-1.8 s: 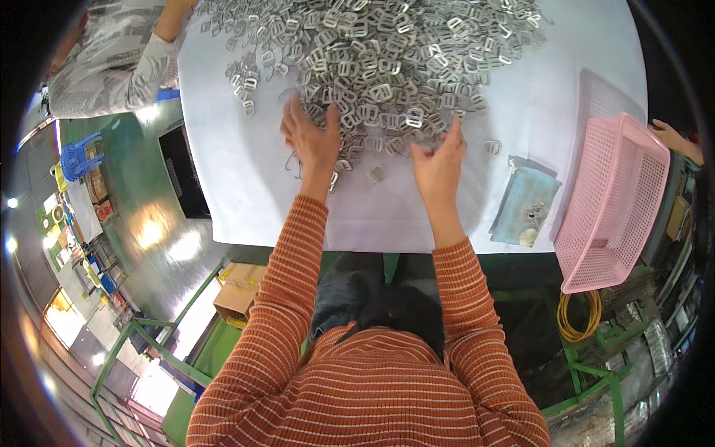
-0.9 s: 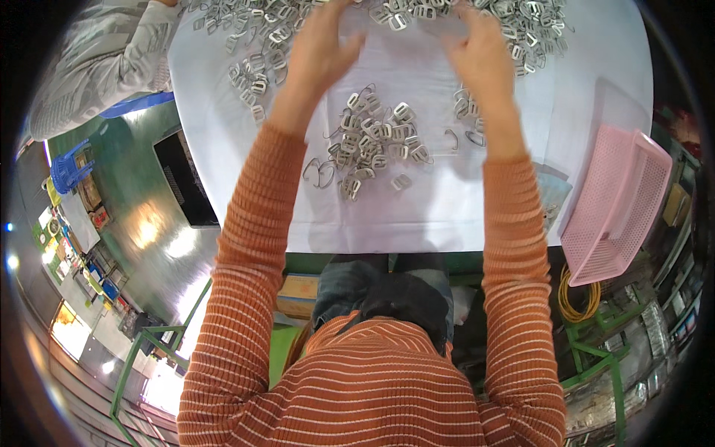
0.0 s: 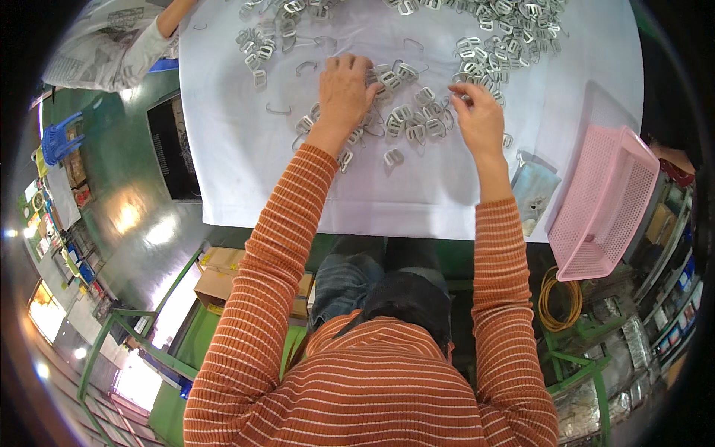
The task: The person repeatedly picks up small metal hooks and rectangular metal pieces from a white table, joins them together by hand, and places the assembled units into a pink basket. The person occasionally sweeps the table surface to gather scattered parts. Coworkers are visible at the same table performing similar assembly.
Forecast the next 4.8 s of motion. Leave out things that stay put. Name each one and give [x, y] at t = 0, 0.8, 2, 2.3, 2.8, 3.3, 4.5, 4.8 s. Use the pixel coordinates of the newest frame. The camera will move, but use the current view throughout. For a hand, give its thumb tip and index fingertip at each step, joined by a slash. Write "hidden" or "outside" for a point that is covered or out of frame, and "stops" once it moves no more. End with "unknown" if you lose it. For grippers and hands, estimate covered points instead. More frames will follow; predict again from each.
handful of metal buckles: hidden [469, 102] [479, 133] [445, 140] [506, 143] [462, 136] [477, 148] [478, 139]
handful of metal buckles: hidden [375, 62] [374, 98] [396, 109] [395, 120] [384, 107] [359, 154] [380, 155]
left hand: [370, 79]/[366, 67] [387, 66]/[379, 56] [383, 93]/[384, 90] [410, 116]/[404, 105] [412, 103]/[409, 106] [406, 114]/[398, 113] [358, 136]/[367, 136] [393, 159]/[382, 153]
right hand: [453, 96]/[453, 88] [468, 103]/[469, 101] [469, 132]/[465, 122] [433, 144]/[447, 142] [502, 145]/[511, 136] [440, 135]/[445, 137] [472, 138]/[469, 136] [474, 120]/[466, 123]

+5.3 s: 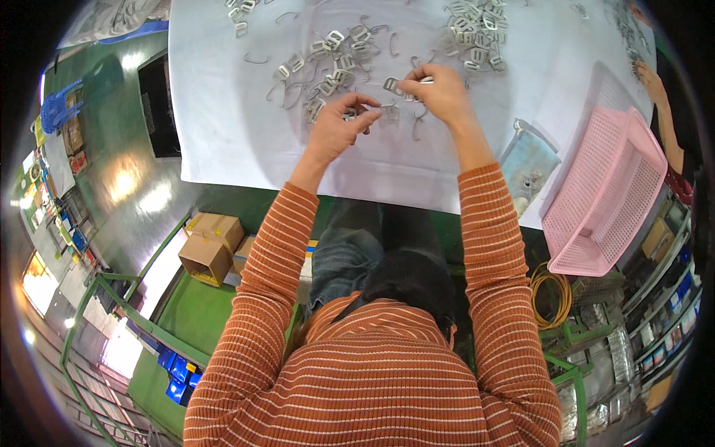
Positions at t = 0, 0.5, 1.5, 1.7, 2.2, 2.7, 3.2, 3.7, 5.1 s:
handful of metal buckles: [420, 85] [579, 210] hidden hidden hidden hidden hidden hidden hidden
handful of metal buckles: [350, 114] [390, 110] [333, 48] [318, 55] [286, 51] [257, 60] [293, 60] [255, 66] [249, 82]
handful of metal buckles: hidden hidden hidden [403, 44] [367, 74] [396, 79] [362, 69] [359, 57] [366, 70]
left hand: [378, 116]/[375, 109] [413, 123]/[404, 116] [339, 50]/[328, 41] [322, 47]/[325, 46] [294, 44]/[296, 40] [259, 43]/[270, 46] [296, 59]/[283, 63] [262, 67]/[264, 75] [268, 83]/[268, 83]
right hand: [401, 84]/[409, 82] [584, 199]/[580, 198] [374, 32]/[365, 20] [413, 50]/[409, 41] [361, 79]/[375, 79] [383, 68]/[393, 73] [339, 51]/[346, 53] [356, 59]/[365, 61] [346, 74]/[361, 72]

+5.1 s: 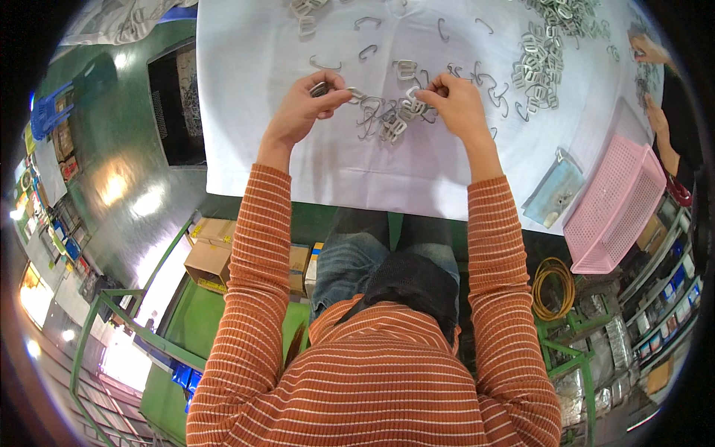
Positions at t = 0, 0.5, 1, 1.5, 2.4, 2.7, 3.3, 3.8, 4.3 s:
handful of metal buckles: [322, 89] [408, 109] [340, 78] [325, 89] [288, 121] [348, 129] [374, 128] [394, 146] [634, 222]
handful of metal buckles: [440, 92] [444, 120] [479, 124] [448, 76] [345, 96] [431, 115] [390, 104] [490, 132] [626, 226]
left hand: [348, 95]/[343, 94] [413, 110]/[399, 105] [370, 79]/[363, 82] [343, 87]/[341, 94] [274, 97]/[288, 91] [371, 129]/[362, 127] [385, 131]/[371, 122] [401, 129]/[403, 126] [635, 227]/[640, 209]
right hand: [422, 94]/[433, 92] [432, 124]/[441, 117] [457, 122]/[460, 123] [425, 75]/[432, 68] [350, 100]/[354, 87] [423, 111]/[420, 110] [382, 105]/[390, 94] [479, 134]/[486, 133] [629, 228]/[630, 229]

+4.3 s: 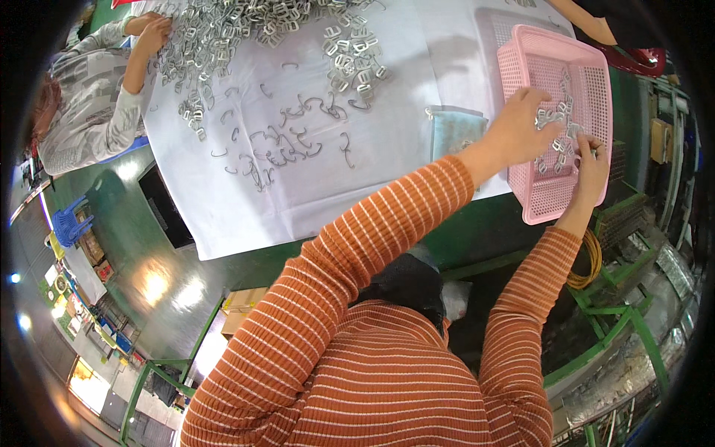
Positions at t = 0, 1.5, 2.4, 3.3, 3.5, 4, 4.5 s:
bunch of wire hooks: [285, 136] [263, 159] hidden hidden hidden hidden hidden
cluster of metal buckles: [353, 58] [353, 58] [353, 58] [345, 65] [325, 98] [350, 96] [350, 96]
left hand: [551, 124]/[548, 100] [330, 146]/[322, 122] [171, 198]/[158, 191] [256, 130]/[246, 114] [283, 110]/[272, 96] [292, 73]/[289, 62] [261, 61]/[252, 73]
right hand: [576, 135]/[584, 137] [314, 101]/[309, 86] [262, 138]/[259, 129] [328, 71]/[333, 50] [330, 81]/[330, 68] [359, 37]/[366, 28] [367, 72]/[374, 63]

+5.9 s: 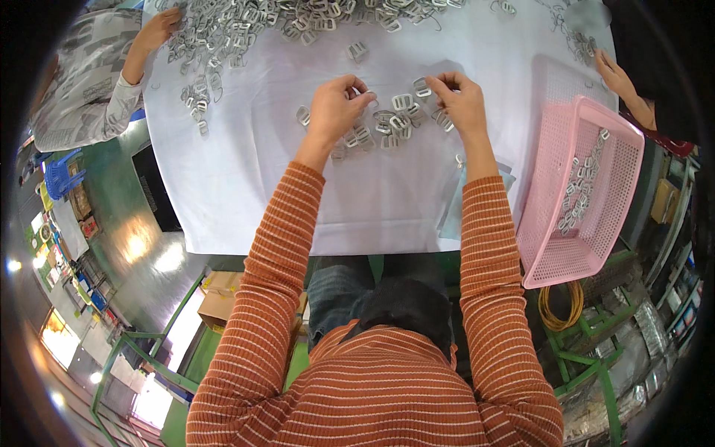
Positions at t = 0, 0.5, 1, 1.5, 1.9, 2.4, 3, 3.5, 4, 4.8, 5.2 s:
handful of metal buckles: [355, 94] [363, 98] [344, 128] [411, 110] [399, 113] [601, 182] hidden hidden hidden hidden hidden
handful of metal buckles: [427, 86] [420, 52] [399, 70] [427, 83] [451, 119] [595, 220] hidden hidden hidden hidden hidden
handful of metal buckles: hidden hidden hidden hidden hidden hidden hidden [338, 94] [397, 50] [304, 122] [336, 125]
handful of metal buckles: hidden hidden hidden hidden hidden hidden [434, 87] [464, 123] [452, 100] [418, 151] [385, 147]
left hand: [373, 98]/[362, 91] [383, 96]/[378, 94] [353, 114]/[359, 121] [419, 117]/[408, 106] [417, 106]/[408, 109] [596, 192]/[603, 154] [334, 94]/[328, 87] [343, 94]/[337, 87] [410, 56]/[392, 47] [326, 114]/[324, 117] [342, 130]/[328, 124]
right hand: [422, 80]/[428, 78] [404, 56]/[411, 52] [394, 73]/[407, 74] [423, 86]/[435, 77] [453, 125]/[464, 124] [594, 207]/[605, 206] [421, 91]/[424, 92] [464, 123]/[461, 125] [446, 105]/[458, 102] [402, 135]/[403, 135] [369, 148]/[379, 149]

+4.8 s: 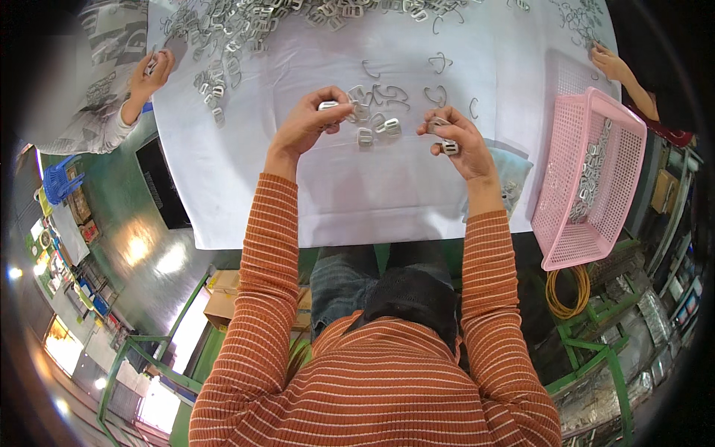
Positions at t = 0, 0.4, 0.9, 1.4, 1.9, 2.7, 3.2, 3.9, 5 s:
handful of metal buckles: [332, 107] [358, 113] [351, 93] [304, 116] [311, 147] [604, 200] hidden hidden hidden
handful of metal buckles: [445, 136] [409, 133] [400, 123] [399, 128] [408, 155] [600, 210] hidden hidden hidden
left hand: [355, 99]/[351, 102] [365, 117]/[350, 112] [362, 94]/[353, 90] [320, 91]/[321, 95] [333, 131]/[332, 135] [596, 210]/[591, 195] [490, 113]/[498, 87] [202, 160]/[188, 147] [344, 15]/[357, 22]
right hand: [429, 120]/[429, 121] [393, 134]/[402, 136] [383, 128]/[395, 125] [384, 131]/[395, 129] [398, 150]/[403, 146] [602, 210]/[605, 204] [612, 203]/[616, 197] [398, 121]/[393, 114] [377, 22]/[385, 16]

